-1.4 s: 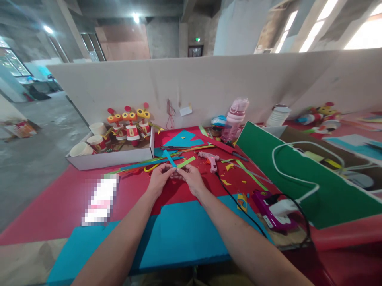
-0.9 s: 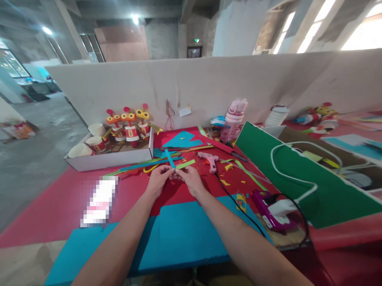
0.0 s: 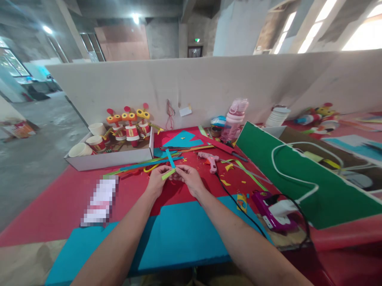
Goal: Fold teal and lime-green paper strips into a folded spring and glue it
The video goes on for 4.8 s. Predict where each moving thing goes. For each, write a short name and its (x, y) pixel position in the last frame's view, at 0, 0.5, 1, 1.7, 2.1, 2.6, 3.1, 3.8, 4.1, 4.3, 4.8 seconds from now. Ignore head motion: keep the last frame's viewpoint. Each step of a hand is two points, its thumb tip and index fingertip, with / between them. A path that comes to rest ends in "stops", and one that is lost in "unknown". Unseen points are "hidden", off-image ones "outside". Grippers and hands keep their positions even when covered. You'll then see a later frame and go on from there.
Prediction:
right hand: (176, 168)/(174, 168) (179, 165)/(179, 165) (175, 169)/(174, 169) (175, 169)/(178, 170) (175, 169)/(174, 172) (175, 169)/(175, 170) (176, 169)/(177, 168) (180, 166)/(182, 167) (176, 170)/(177, 168) (176, 170)/(178, 169) (178, 169)/(181, 168)

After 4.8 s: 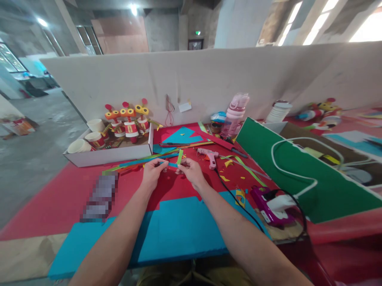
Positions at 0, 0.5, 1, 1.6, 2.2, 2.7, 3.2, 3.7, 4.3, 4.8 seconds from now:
left hand: (168, 162)/(168, 163) (166, 162)/(165, 158) (172, 162)/(173, 164) (172, 164)/(171, 168) (174, 164)/(173, 166) (173, 165)/(172, 167) (173, 165)/(171, 166) (175, 167)/(172, 167) (175, 167)/(175, 166) (174, 165)/(173, 167)

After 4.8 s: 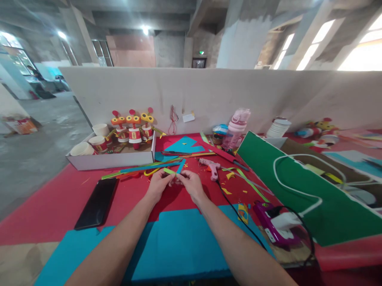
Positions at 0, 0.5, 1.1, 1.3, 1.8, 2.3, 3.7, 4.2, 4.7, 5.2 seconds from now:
left hand: (176, 174)/(175, 176) (169, 169)/(169, 171) (175, 173)/(174, 175) (177, 174)/(176, 174) (175, 173)/(174, 174) (175, 174)/(174, 176) (175, 175)/(174, 175) (175, 174)/(173, 176) (172, 171)/(171, 174) (176, 173)/(173, 174)

